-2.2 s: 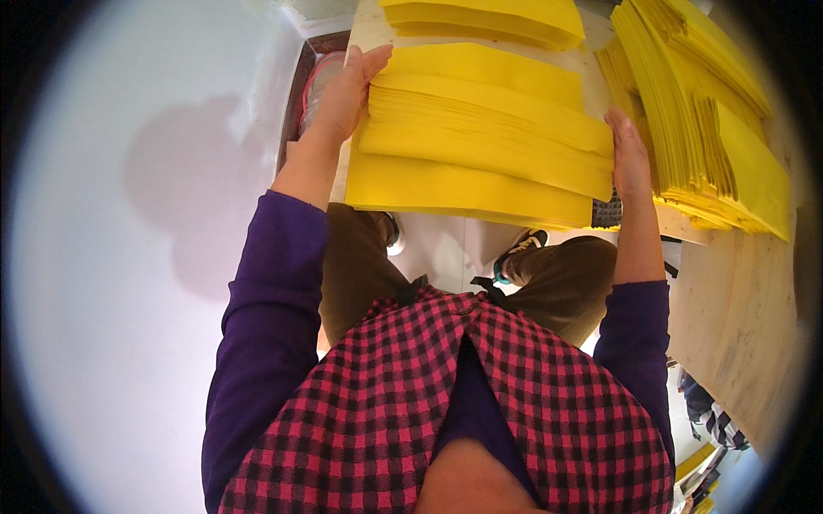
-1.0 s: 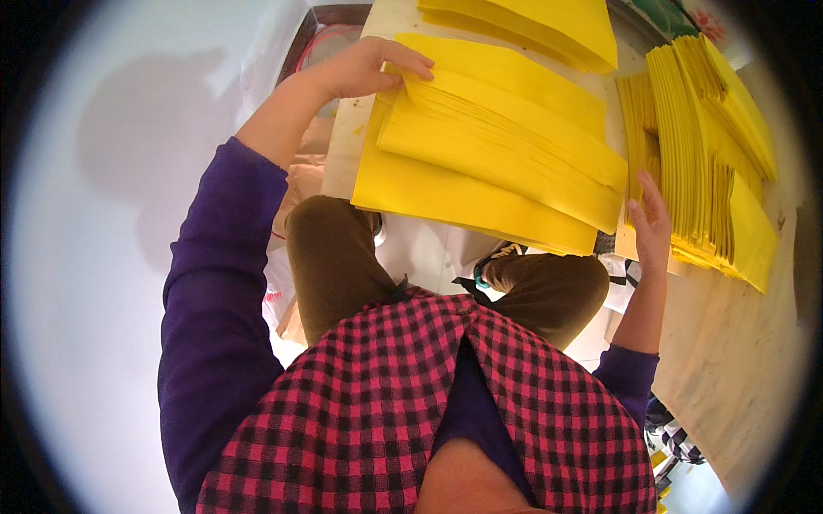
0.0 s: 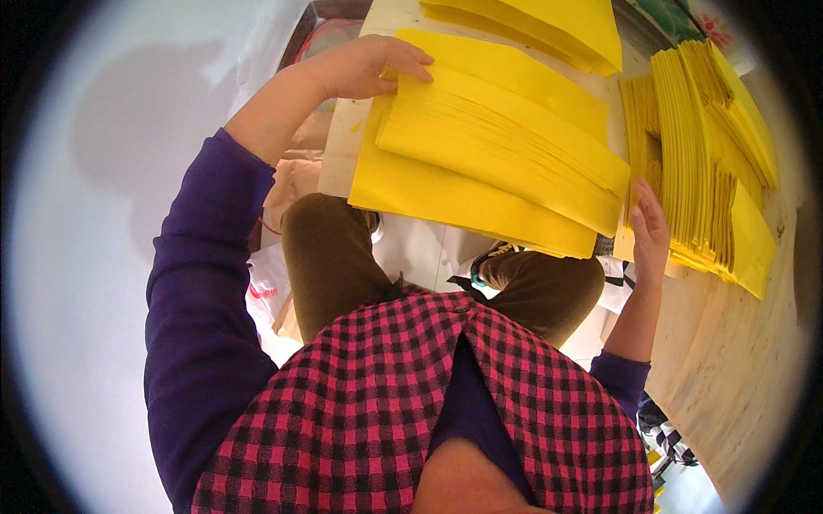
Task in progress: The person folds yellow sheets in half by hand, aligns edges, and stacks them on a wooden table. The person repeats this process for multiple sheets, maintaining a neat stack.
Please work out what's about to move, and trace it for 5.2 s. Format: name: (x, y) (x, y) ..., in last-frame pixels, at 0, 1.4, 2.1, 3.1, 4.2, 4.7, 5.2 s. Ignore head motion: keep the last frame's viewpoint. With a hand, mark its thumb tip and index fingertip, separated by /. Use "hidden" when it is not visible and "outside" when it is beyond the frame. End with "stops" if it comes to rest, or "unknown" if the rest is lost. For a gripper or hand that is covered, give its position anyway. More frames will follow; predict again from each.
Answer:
left hand: (392, 84)/(424, 77) (383, 91)/(412, 86) (382, 118)/(407, 96) (420, 31)/(415, 34) (390, 77)/(390, 56) (409, 79)/(400, 48) (421, 61)/(402, 26)

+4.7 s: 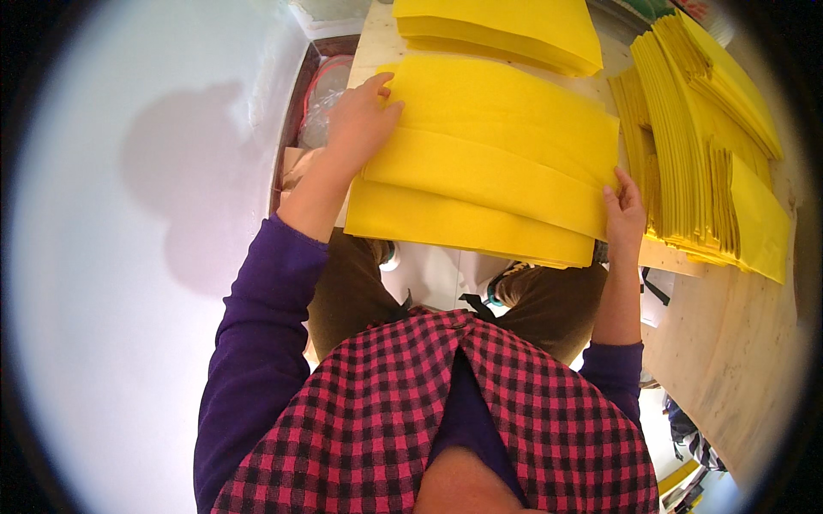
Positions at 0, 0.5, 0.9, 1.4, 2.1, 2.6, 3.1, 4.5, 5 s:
bunch of yellow sheets: (494, 145) (494, 143) (495, 146) (500, 163) (495, 158) (498, 168) (499, 166) (502, 186) (496, 198)
left hand: (395, 103)/(385, 75) (405, 85)/(386, 54) (405, 112)/(405, 100) (388, 184)/(408, 179) (394, 96)/(393, 73) (419, 156)/(423, 125) (429, 162)/(428, 132) (422, 193)/(445, 158) (409, 233)/(419, 227)
right hand: (606, 187)/(616, 171) (608, 187)/(618, 170) (617, 185)/(634, 168) (638, 195)/(653, 166) (667, 191)/(671, 167) (577, 218)/(581, 195) (566, 183)/(577, 152) (560, 237)/(558, 227) (561, 248)/(557, 239)

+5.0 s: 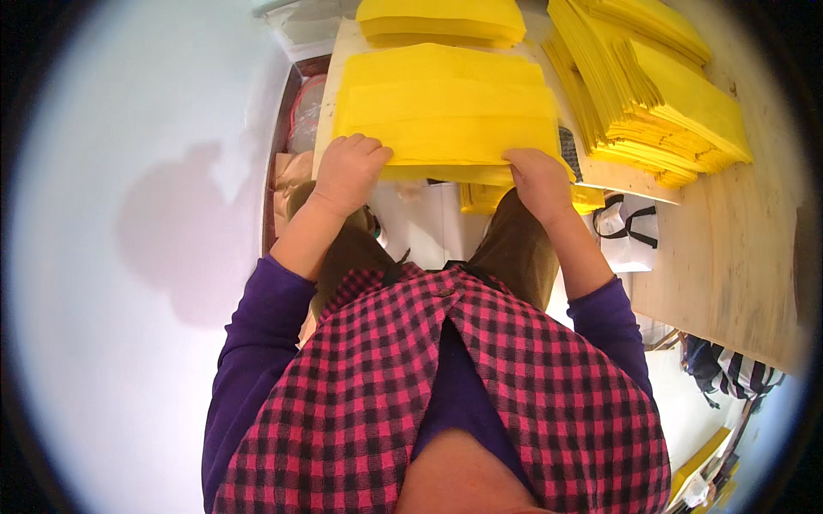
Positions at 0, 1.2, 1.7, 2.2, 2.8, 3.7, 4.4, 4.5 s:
bunch of yellow sheets: (445, 126) (448, 197) (448, 197) (442, 196) (444, 177) (435, 173) stops
left hand: (378, 163)/(385, 157) (326, 199)/(325, 183) (333, 176)/(336, 160) (329, 173)/(333, 154) (327, 170)/(331, 149) (337, 135)/(331, 117) (363, 123)/(344, 103) (360, 122)/(345, 99)
right hand: (515, 165)/(509, 157) (522, 245)/(522, 227) (516, 180)/(499, 157) (516, 109)/(519, 107) (513, 110)/(517, 101) (436, 92)/(433, 74) (419, 88)/(413, 70) (410, 87)/(403, 67)

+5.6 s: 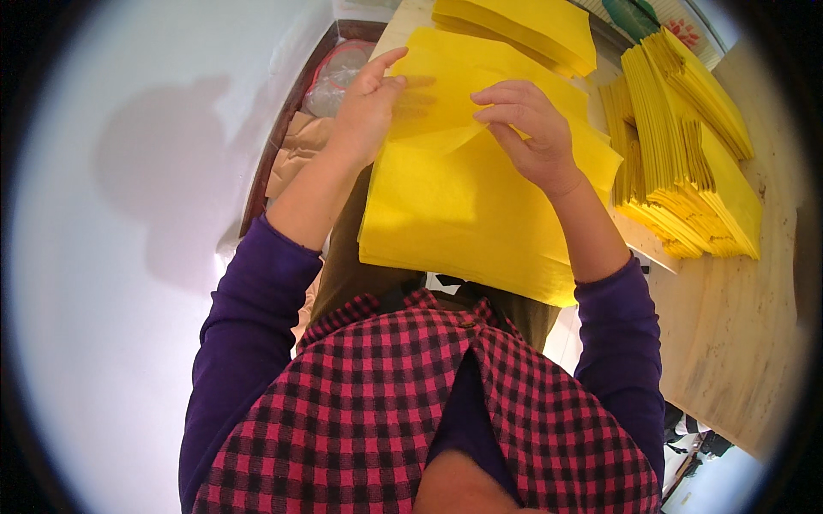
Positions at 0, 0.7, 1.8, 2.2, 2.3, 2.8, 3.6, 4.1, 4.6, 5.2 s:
bunch of yellow sheets: (476, 182) (471, 175) (495, 183) (502, 189) (505, 188) (505, 181) (495, 182) (509, 181) stops
left hand: (402, 79)/(408, 55) (401, 74)/(419, 71) (380, 93)/(402, 78) (366, 101)/(386, 90) (365, 97)/(385, 83) (381, 86)/(400, 64) (381, 86)/(397, 72) (374, 85)/(387, 84) (378, 83)/(389, 89) (383, 85)/(387, 92)
right hand: (489, 119)/(483, 112) (457, 59)/(458, 52) (612, 191)/(621, 180) (611, 176)/(617, 161) (614, 176)/(614, 165) (623, 171)/(618, 171) (613, 182)/(607, 179) (626, 187)/(624, 186) (619, 178)/(621, 172) (615, 178)/(619, 173)

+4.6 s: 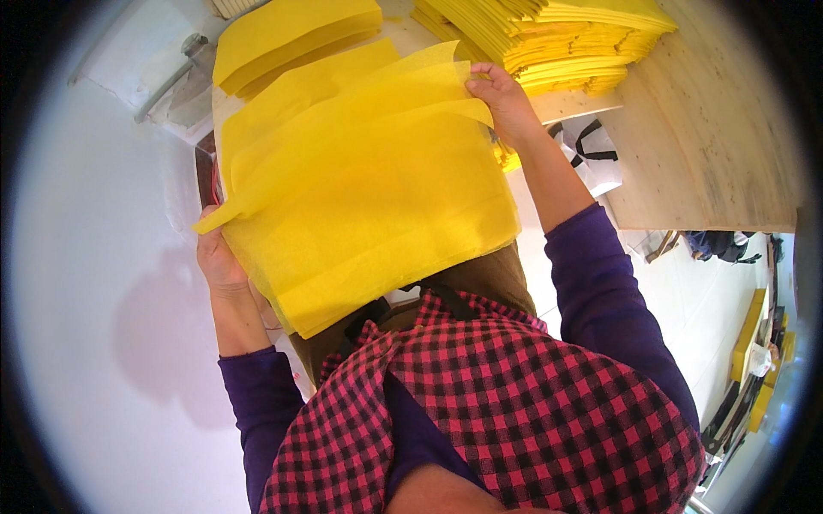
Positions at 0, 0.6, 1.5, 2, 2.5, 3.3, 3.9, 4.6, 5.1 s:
left hand: (215, 214)/(224, 211) (218, 212)/(223, 215) (217, 209)/(233, 186) (225, 207)/(231, 183) (228, 206)/(227, 176) (236, 200)/(207, 174) (238, 200)/(218, 173) (236, 199)/(223, 175) (233, 198)/(227, 178)
right hand: (469, 80)/(467, 73) (467, 83)/(466, 77) (481, 99)/(472, 82) (455, 86)/(465, 94) (464, 96)/(467, 80) (443, 72)/(442, 53) (436, 78)/(437, 64) (430, 74)/(432, 53) (457, 67)/(456, 48)

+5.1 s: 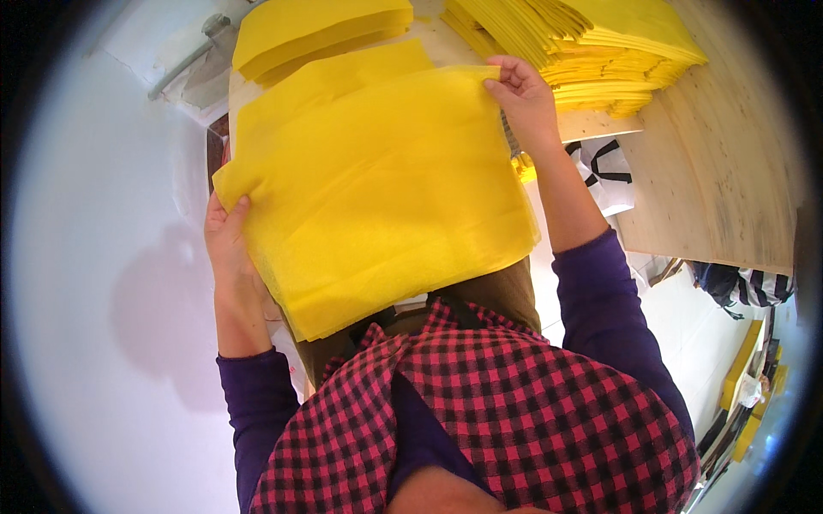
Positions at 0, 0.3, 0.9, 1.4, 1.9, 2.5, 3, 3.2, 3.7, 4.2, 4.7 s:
bunch of yellow sheets: (383, 195) (388, 196) (386, 199) (382, 200) (380, 207) (371, 218) (380, 216) (383, 212) (389, 212) stops
left hand: (247, 195)/(241, 173) (252, 181)/(252, 162) (256, 172)/(256, 153) (249, 210)/(242, 190) (264, 267)/(255, 240) (257, 284)/(267, 245) (266, 281)/(267, 248) (270, 277)/(259, 248) (264, 281)/(252, 255) (264, 275)/(261, 247) (264, 278)/(264, 247)
right hand: (485, 80)/(486, 61) (485, 82)/(486, 65) (484, 86)/(486, 73) (488, 79)/(490, 69) (486, 73)/(487, 60) (538, 153)/(520, 141) (532, 160)/(516, 145) (532, 160)/(520, 144) (554, 191)/(537, 175) (528, 211)/(533, 193) (519, 206)/(524, 200)

